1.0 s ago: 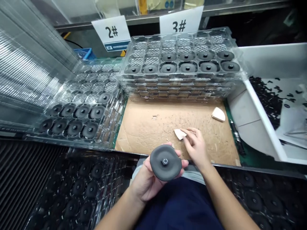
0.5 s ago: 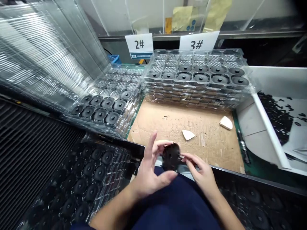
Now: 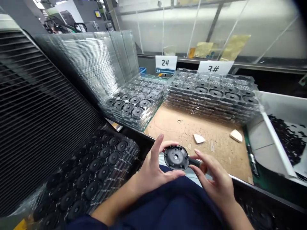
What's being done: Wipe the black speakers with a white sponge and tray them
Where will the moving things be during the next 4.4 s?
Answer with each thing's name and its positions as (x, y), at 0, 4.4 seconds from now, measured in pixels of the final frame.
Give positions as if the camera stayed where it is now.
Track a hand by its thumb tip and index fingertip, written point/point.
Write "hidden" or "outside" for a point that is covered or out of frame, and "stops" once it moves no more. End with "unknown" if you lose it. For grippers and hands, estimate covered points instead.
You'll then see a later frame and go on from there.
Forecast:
left hand: (183, 176)/(162, 134) (145, 143)/(145, 129)
right hand: (194, 166)/(195, 152) (209, 125)/(209, 117)

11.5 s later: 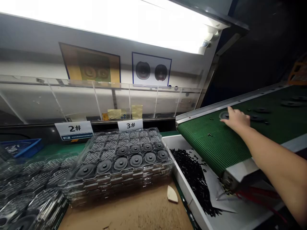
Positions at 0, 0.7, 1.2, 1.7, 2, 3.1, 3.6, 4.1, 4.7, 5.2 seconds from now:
black round speaker: (225, 116) hidden hidden outside outside outside outside outside outside outside

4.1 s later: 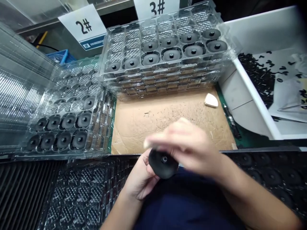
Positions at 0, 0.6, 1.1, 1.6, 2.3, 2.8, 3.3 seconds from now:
black round speaker: (164, 160) (159, 148) (150, 156) (153, 170) (163, 177) (164, 172) (160, 157)
white wedge sponge: (148, 144) (178, 134) (143, 173) (167, 138) (152, 167) (151, 153) (151, 142)
left hand: (162, 168)/(165, 145) (150, 153)/(160, 135) (147, 168)/(154, 139) (138, 177)/(156, 148) (151, 174)/(165, 150) (155, 172)/(171, 152) (146, 161)/(163, 143)
right hand: (161, 147)/(147, 146) (177, 139)/(168, 132) (157, 168)/(144, 163) (173, 140)/(162, 137) (177, 173)/(156, 169) (166, 159)/(152, 161) (165, 143)/(152, 142)

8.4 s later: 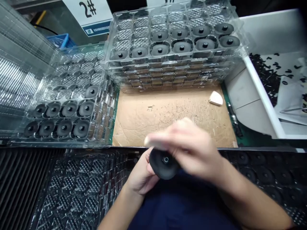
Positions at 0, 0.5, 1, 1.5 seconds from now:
black round speaker: hidden (155, 152) (145, 141) (147, 142)
white wedge sponge: (149, 142) (180, 131) (180, 140) (156, 142)
right hand: (168, 140)/(153, 141) (179, 131)/(174, 127) (180, 141)/(173, 137) (165, 145)/(157, 140)

